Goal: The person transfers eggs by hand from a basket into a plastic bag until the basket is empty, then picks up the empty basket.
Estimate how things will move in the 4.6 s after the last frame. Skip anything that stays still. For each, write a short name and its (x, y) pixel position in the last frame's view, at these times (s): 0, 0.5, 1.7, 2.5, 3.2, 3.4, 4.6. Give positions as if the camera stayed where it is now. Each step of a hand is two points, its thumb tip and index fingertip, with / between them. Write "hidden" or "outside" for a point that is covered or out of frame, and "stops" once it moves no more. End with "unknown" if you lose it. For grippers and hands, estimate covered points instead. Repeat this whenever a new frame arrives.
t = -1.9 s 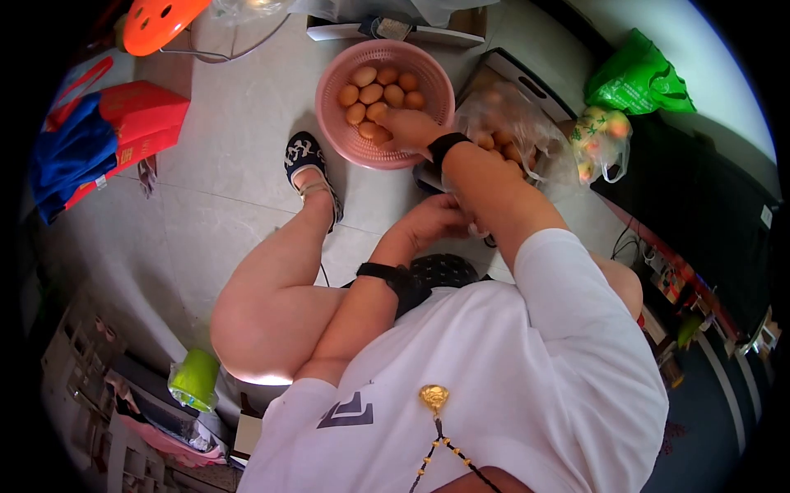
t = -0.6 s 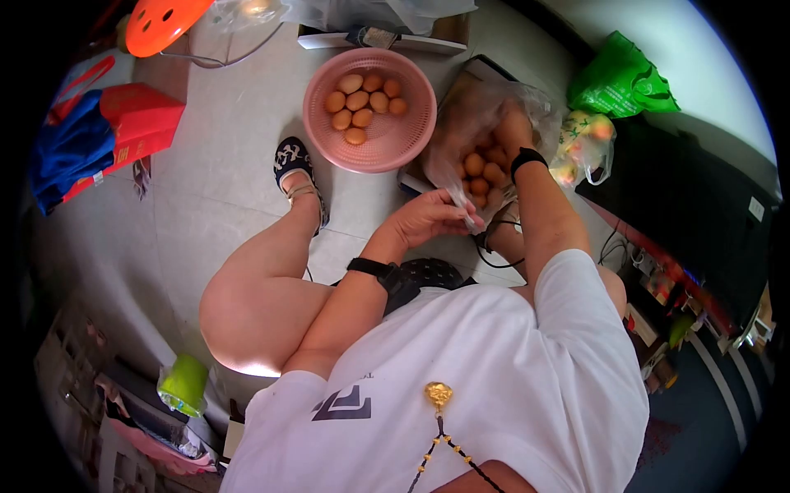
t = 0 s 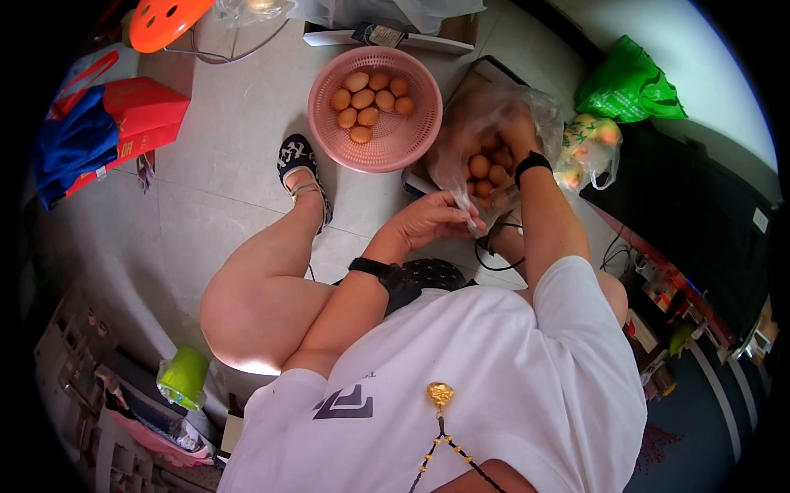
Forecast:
brown egg: (347, 117) (347, 117) (347, 117) (347, 117) (347, 117) (347, 117) (369, 129)
right hand: (498, 114)/(505, 108) (395, 125)/(398, 117) (368, 146)/(362, 135) (482, 150)/(495, 132) (493, 141)/(500, 135) (441, 124)/(444, 117) (368, 154)/(357, 137)

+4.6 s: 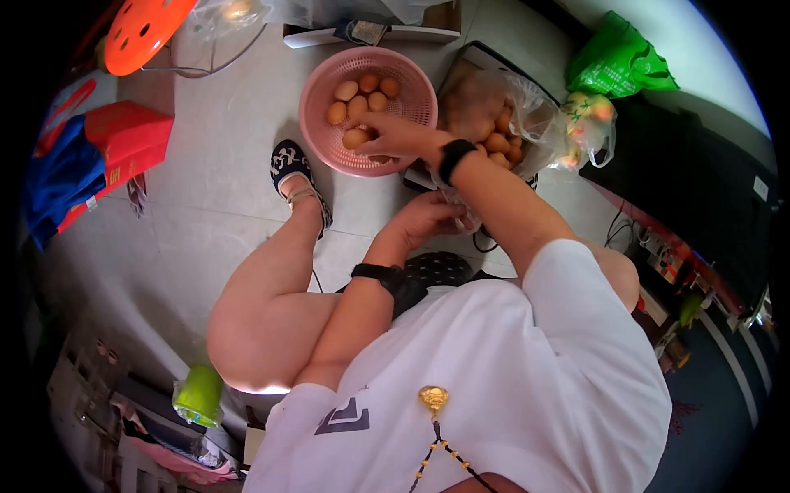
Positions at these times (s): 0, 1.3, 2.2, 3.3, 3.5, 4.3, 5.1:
clear plastic egg bag: (502, 127) (488, 144) (492, 124) (492, 137) (488, 142) stops
brown egg: (389, 88) (389, 88) (383, 86) (434, 143) (494, 158) hidden hidden
brown egg: (378, 101) (378, 101) (371, 105) (431, 126) (493, 142) hidden hidden
right hand: (363, 153)/(349, 137) (508, 120)/(520, 119) (378, 109)/(376, 105) (434, 129)/(422, 132) (492, 143)/(480, 143) (480, 93)/(485, 94) (488, 86)/(496, 81)

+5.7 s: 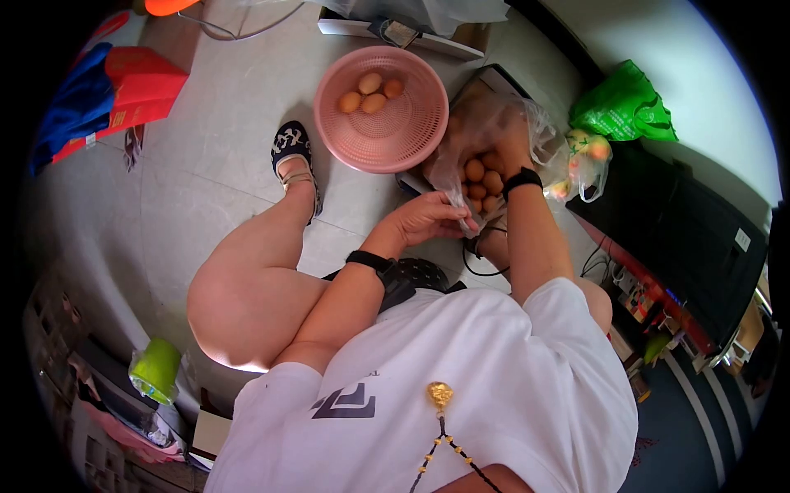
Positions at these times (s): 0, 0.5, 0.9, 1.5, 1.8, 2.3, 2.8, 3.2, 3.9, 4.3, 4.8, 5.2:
clear plastic egg bag: (491, 157) (501, 148) (501, 141) (501, 147) (502, 143) (501, 164) (511, 162) (509, 160) (506, 143) stops
brown egg: (393, 89) (393, 89) (391, 81) (440, 115) (467, 136) (516, 180) hidden hidden hidden hidden hidden hidden
brown egg: (373, 104) (373, 104) (373, 104) (367, 126) (373, 142) (503, 161) hidden hidden hidden hidden hidden hidden
pale brown egg: (369, 83) (369, 83) (369, 83) (369, 83) (369, 83) (369, 83) (369, 83) (369, 83) (368, 82) (377, 95) (389, 115) (400, 134)
brown egg: (349, 102) (349, 102) (349, 102) (349, 102) (349, 102) (349, 102) (349, 102) (349, 102) (349, 102) (355, 121) (374, 144) (388, 145)
left hand: (464, 210)/(469, 212) (463, 213)/(469, 215) (463, 210)/(469, 210) (462, 211)/(464, 204) (461, 213)/(465, 209) (456, 209)/(463, 207) (458, 208)/(464, 209) (457, 208)/(463, 209) (457, 211)/(465, 209) (457, 208)/(461, 191) (457, 210)/(461, 203) (456, 213)/(464, 214)
right hand: (487, 114)/(496, 108) (409, 117)/(405, 104) (377, 110)/(374, 96) (369, 134)/(365, 129) (377, 140)/(371, 128) (498, 165)/(496, 158) (450, 181)/(449, 174) (451, 184)/(451, 178) (362, 108)/(356, 90) (357, 124)/(352, 119) (376, 138)/(374, 128) (391, 151)/(387, 149)

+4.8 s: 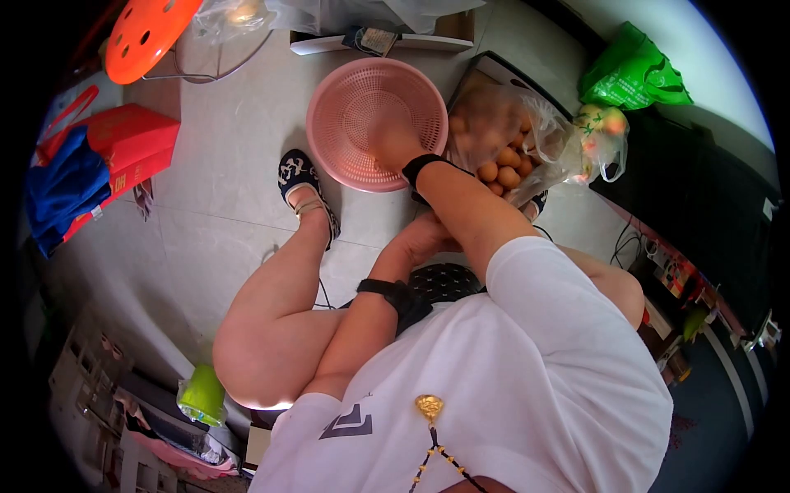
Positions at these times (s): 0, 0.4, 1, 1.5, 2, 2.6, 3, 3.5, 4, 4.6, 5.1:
clear plastic egg bag: (511, 145) (512, 142) (517, 174) (535, 185) (544, 202) (544, 202) (534, 184) (559, 156) (585, 137) (620, 147) (620, 147)
shallow dark cardboard box: (497, 126) (497, 126) (497, 126) (497, 126) (497, 126) (486, 144) (491, 149) (521, 130) (550, 124) (594, 139) (594, 139)
pale brown egg: (383, 131) (398, 151) hidden hidden hidden hidden hidden hidden hidden hidden hidden
brown egg: (379, 158) (387, 165) (521, 154) hidden hidden hidden hidden hidden hidden hidden hidden
left hand: (469, 223)/(475, 211) (469, 226)/(478, 224) (480, 223)/(489, 221) (489, 218)/(495, 209) (474, 207)/(462, 198) outside/(621, 489) outside outside (630, 492)/outside (657, 467)/(668, 484) (636, 481)/outside
right hand: (379, 152)/(375, 142) (390, 174)/(387, 169) (515, 153)/(516, 146) (521, 147)/(536, 137) (522, 192)/(513, 193) (465, 253)/(462, 243) (454, 237)/(455, 229) (474, 188)/(479, 183) (487, 131)/(489, 141) (483, 137)/(490, 133) (450, 216)/(444, 209)

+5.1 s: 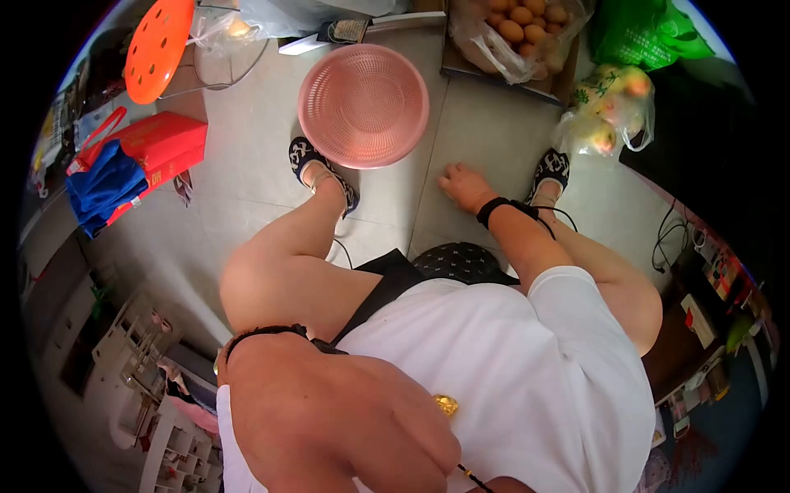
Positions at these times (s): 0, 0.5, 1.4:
pink plastic basket: (363, 106) (363, 107) (513, 18)
right hand: (454, 192)/(448, 185) (408, 126)/(410, 126) (520, 75)/(512, 71)

